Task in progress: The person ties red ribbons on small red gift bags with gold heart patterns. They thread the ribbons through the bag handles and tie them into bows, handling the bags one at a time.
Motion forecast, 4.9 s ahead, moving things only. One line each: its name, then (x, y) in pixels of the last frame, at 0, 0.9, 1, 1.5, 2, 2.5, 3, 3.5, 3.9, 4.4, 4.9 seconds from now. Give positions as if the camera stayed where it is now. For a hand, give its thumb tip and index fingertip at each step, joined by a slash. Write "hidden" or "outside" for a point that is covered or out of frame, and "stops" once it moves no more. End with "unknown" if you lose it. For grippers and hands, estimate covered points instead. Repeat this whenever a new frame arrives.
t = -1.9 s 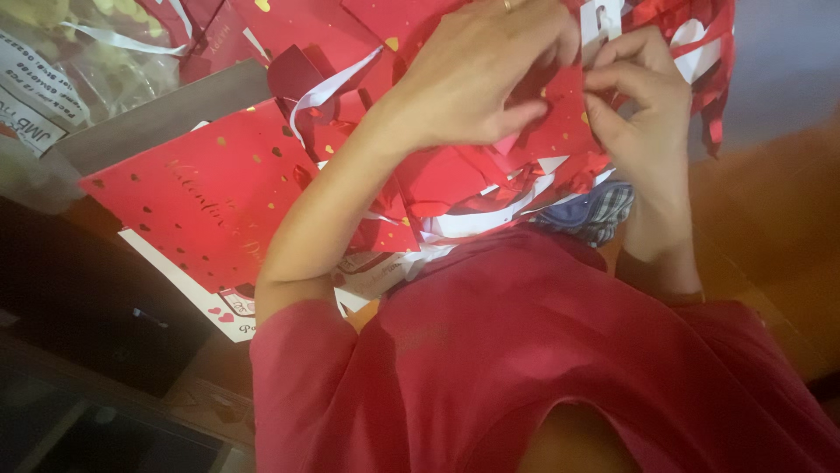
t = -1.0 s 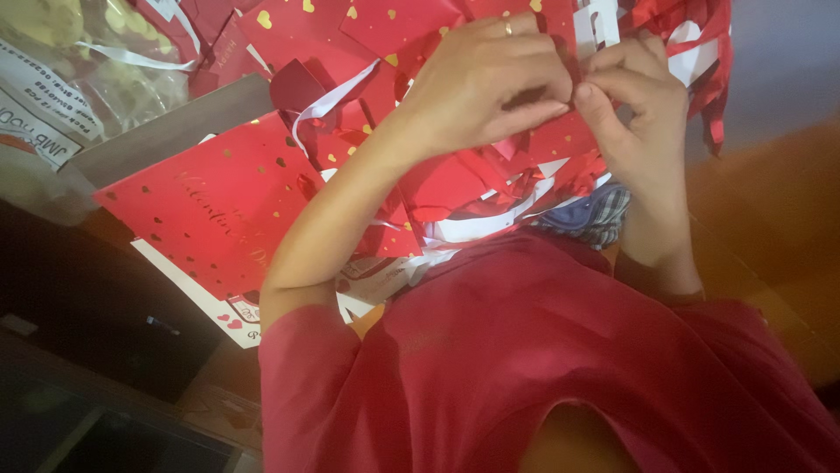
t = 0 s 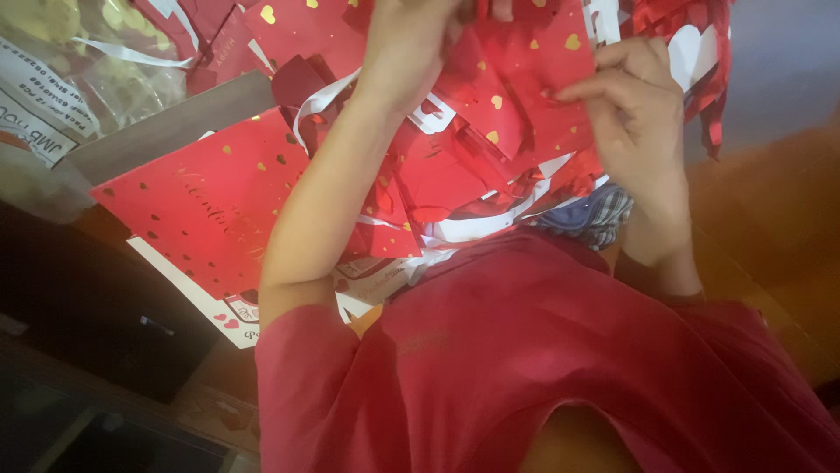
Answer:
red gift bag with gold hearts: (522, 76) (524, 78) (524, 78) (519, 80) (517, 79) (523, 77) (528, 78) (522, 83) (505, 102) (504, 106) (494, 81)
red satin ribbon: (501, 53) (542, 42) (543, 42) (549, 39) (538, 40) (532, 46) (554, 58) hidden hidden hidden (461, 12)
left hand: outside (539, 22)/(516, 10) (537, 25)/(514, 13) (541, 18)/(525, 6) outside/(515, 12) outside/(519, 13) (533, 23)/(529, 16) (526, 40)/(542, 5) (507, 50)/(514, 47) (508, 43)/(523, 5) (547, 98)/(535, 79)
right hand: (592, 91)/(570, 79) (587, 36)/(572, 17) (587, 39)/(570, 23) (574, 42)/(564, 31) (574, 41)/(565, 32) outside/(607, 1) outside (675, 9)/outside (576, 77)/(575, 67) (598, 81)/(595, 60) (611, 88)/(626, 38)

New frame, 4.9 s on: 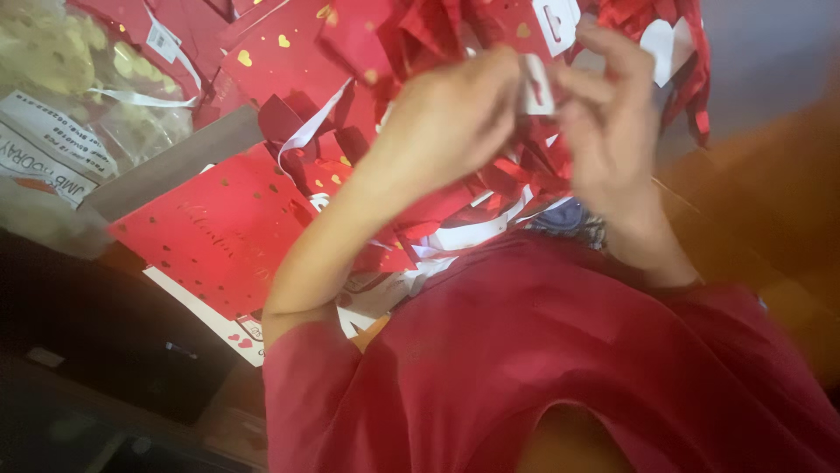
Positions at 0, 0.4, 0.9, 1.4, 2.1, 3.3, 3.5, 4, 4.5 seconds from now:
red gift bag with gold hearts: (466, 92) (467, 86) (475, 82) (489, 75) (503, 75) (517, 68) (516, 68) (525, 71) (524, 67)
red satin ribbon: (427, 29) (424, 25) (413, 17) hidden hidden hidden hidden hidden hidden
red satin ribbon: hidden hidden hidden (632, 17) (578, 18) (528, 11) (550, 7) (593, 65) (632, 24)
left hand: (520, 105)/(506, 88) (549, 103)/(485, 73) (474, 76)/(478, 26) (462, 65)/(467, 2) (464, 66)/outside (468, 39)/(457, 40) (460, 58)/(438, 61) (459, 57)/(436, 56) (481, 66)/(461, 61)
right hand: (582, 90)/(593, 40) (606, 24)/outside (610, 27)/outside (616, 12)/outside outside/(548, 5) (583, 24)/(578, 20) (630, 5)/(622, 7) (663, 75)/(655, 52) (610, 56)/(618, 23)

